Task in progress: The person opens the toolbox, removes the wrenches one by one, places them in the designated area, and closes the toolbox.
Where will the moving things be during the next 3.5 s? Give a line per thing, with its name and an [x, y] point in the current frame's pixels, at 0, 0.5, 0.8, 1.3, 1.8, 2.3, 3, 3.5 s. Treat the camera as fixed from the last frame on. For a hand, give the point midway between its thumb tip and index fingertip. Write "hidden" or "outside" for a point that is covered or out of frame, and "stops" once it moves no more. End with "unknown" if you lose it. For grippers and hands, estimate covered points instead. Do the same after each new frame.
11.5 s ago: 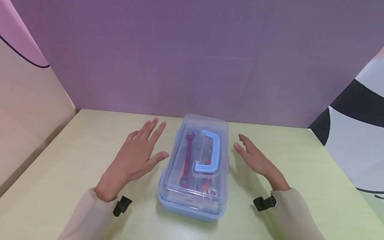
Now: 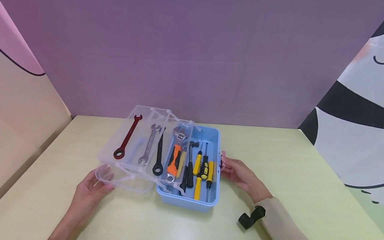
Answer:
right hand: [225, 158] [225, 157] [225, 157] [227, 157] [235, 151] [230, 139] [209, 134] [196, 134]

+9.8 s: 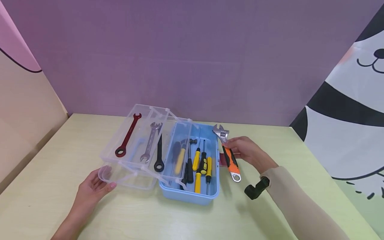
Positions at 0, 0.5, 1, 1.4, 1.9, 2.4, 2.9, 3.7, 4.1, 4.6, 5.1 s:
orange-handled adjustable wrench: [227, 153] [237, 158] [243, 162] [245, 166] [245, 168] stops
right hand: [229, 144] [239, 149] [243, 154] [247, 158] [248, 159] [247, 161] [248, 163] [249, 163] [249, 162] [248, 157] [242, 144]

